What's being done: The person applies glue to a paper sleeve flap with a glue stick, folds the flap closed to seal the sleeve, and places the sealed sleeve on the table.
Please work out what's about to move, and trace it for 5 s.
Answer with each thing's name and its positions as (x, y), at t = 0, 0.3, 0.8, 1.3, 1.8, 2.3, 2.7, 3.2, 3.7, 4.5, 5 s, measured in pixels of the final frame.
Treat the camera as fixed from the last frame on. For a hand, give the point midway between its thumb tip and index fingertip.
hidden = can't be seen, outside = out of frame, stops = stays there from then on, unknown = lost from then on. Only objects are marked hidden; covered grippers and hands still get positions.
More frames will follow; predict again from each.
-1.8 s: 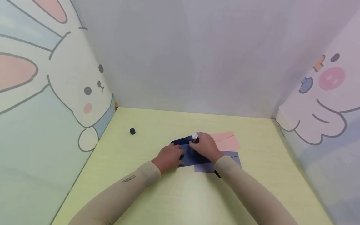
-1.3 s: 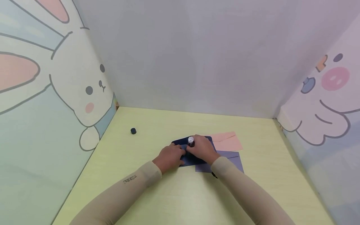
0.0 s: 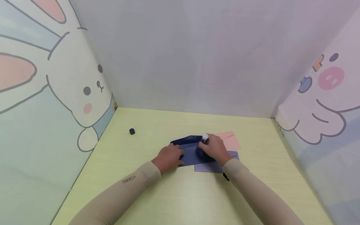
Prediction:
glue stick: (205, 139) (202, 139) (191, 142) (194, 143) (201, 141) (201, 141) (200, 139) (190, 142) (194, 142) (203, 140) (219, 145)
right hand: (202, 145) (198, 145) (188, 148) (192, 148) (198, 147) (200, 147) (197, 146) (187, 149) (192, 148) (200, 145) (214, 148)

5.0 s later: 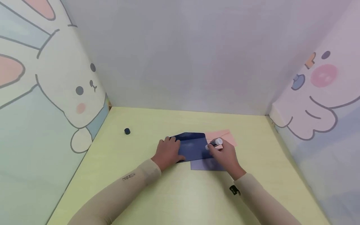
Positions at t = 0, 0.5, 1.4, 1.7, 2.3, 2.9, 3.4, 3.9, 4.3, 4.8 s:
glue stick: (215, 144) (235, 154) (235, 155) (233, 154) (233, 155) (235, 153) (234, 152) stops
left hand: (181, 154) (182, 146) (187, 147) (186, 147) (184, 146) (178, 143) (185, 145) (187, 148) (186, 148) (184, 146)
right hand: (210, 146) (232, 155) (231, 155) (230, 154) (229, 155) (231, 154) (230, 152) stops

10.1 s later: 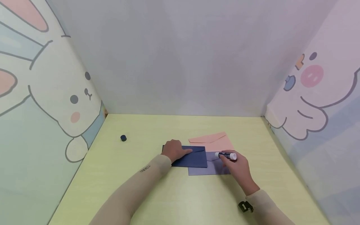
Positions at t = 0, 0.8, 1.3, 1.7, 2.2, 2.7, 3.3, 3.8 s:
glue stick: (226, 156) (227, 155) (227, 154) (219, 149) (195, 138) (193, 135) stops
left hand: (185, 154) (175, 151) (174, 150) (176, 143) (191, 148) (195, 146) stops
right hand: (222, 156) (223, 156) (223, 156) (215, 150) (195, 138) (192, 137) stops

